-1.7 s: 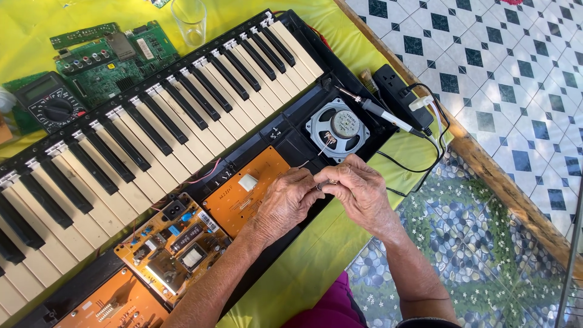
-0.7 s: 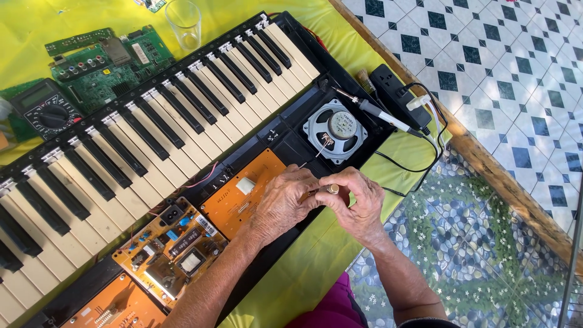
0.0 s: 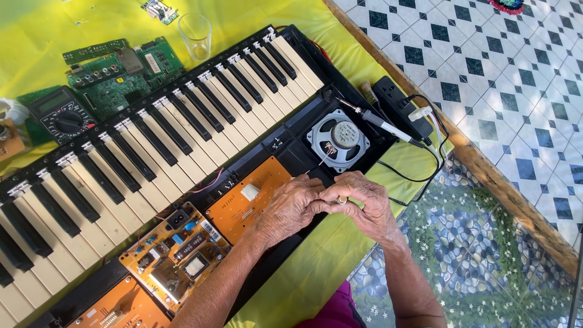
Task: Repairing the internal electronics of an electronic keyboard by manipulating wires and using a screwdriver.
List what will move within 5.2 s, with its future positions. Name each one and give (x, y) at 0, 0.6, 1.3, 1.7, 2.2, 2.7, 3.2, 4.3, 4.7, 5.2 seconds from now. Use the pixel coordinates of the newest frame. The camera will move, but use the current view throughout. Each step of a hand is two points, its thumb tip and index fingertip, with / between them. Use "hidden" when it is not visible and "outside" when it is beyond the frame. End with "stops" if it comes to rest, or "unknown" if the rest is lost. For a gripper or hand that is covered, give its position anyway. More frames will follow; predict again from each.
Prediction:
small metal screwdriver with brass cap: (335, 200) (334, 196) (329, 199) (323, 203) (321, 203) (321, 210) (330, 201) (234, 175) (232, 177) (236, 173)
left hand: (334, 204)/(326, 209) (319, 210)/(317, 195) (265, 249)/(261, 227) (250, 251)/(252, 228) (249, 259)/(251, 233) (250, 258)/(252, 233) (256, 255)/(249, 233) (273, 249)/(251, 229) stops
right hand: (326, 212)/(327, 200) (330, 200)/(330, 192) (322, 204)/(328, 193) (314, 209)/(324, 195) (313, 207)/(317, 194) (312, 208)/(316, 199) (323, 203)/(331, 194) (231, 183)/(227, 170) stops

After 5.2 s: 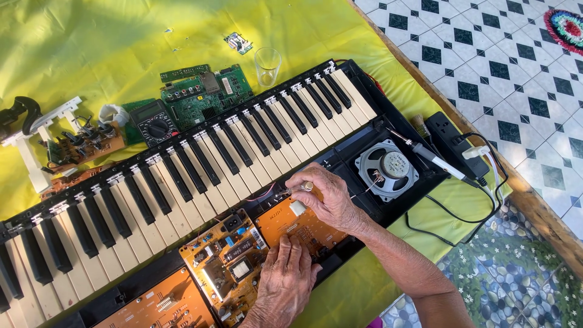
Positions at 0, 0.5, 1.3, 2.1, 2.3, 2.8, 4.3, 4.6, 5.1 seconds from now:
small metal screwdriver with brass cap: (297, 189) (299, 190) (311, 218) (333, 220) (334, 220) (335, 220) (333, 218) (331, 218) (328, 221)
left hand: (318, 266)/(300, 245) (297, 249)/(293, 240) (273, 231)/(276, 222) (249, 219)/(256, 210) (252, 221)/(258, 213) (256, 222)/(264, 218) (258, 231)/(260, 220) stops
right hand: (294, 196)/(292, 183) (298, 196)/(301, 181) (306, 227)/(310, 212) (297, 238)/(287, 232) (294, 238)/(288, 232) (286, 237)/(288, 228) (292, 239)/(289, 234) (291, 239)/(290, 235) (288, 242)/(287, 237)

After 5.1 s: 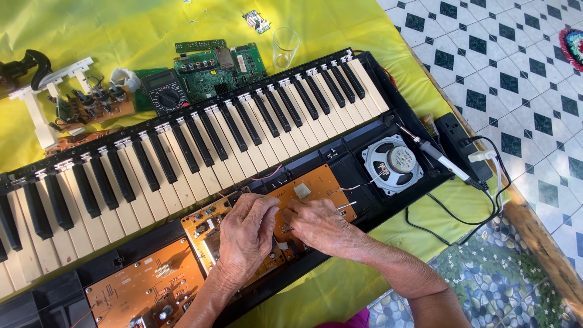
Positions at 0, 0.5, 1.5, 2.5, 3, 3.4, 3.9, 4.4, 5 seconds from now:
small metal screwdriver with brass cap: (336, 209) (337, 212) (326, 210) (326, 209) (323, 211) stops
left hand: (273, 212)/(275, 202) (274, 211)/(276, 203) (258, 225)/(261, 210) (257, 231)/(258, 209) (258, 230)/(257, 208) stops
right hand: (295, 226)/(294, 221) (296, 224)/(293, 219) (280, 223)/(282, 209) (285, 223)/(276, 205) (279, 222)/(277, 207) stops

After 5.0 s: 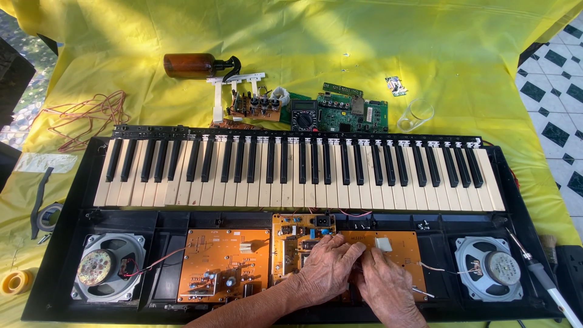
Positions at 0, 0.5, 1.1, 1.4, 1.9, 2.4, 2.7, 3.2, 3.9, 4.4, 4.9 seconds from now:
right hand: (361, 271)/(367, 256) (362, 273)/(366, 258) (365, 271)/(370, 258) (362, 272)/(365, 253) (368, 273)/(369, 257) (364, 272)/(366, 251) (364, 272)/(366, 253) (362, 267)/(371, 254) (365, 273)/(370, 253) (358, 260)/(354, 236) (363, 262)/(360, 244)

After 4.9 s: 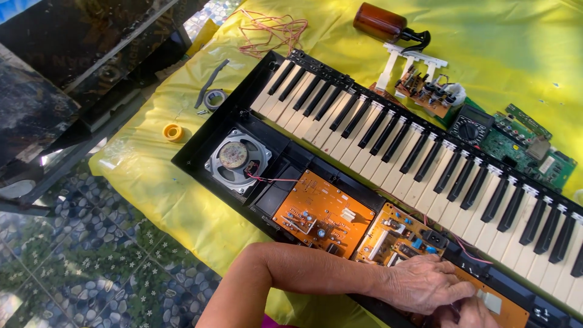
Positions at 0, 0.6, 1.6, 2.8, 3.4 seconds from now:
left hand: (453, 300)/(466, 289) (452, 301)/(476, 289) (477, 309)/(502, 310) (476, 320)/(490, 322) outside/(472, 326)
right hand: (444, 309)/(451, 291) (450, 315)/(463, 304) outside outside outside

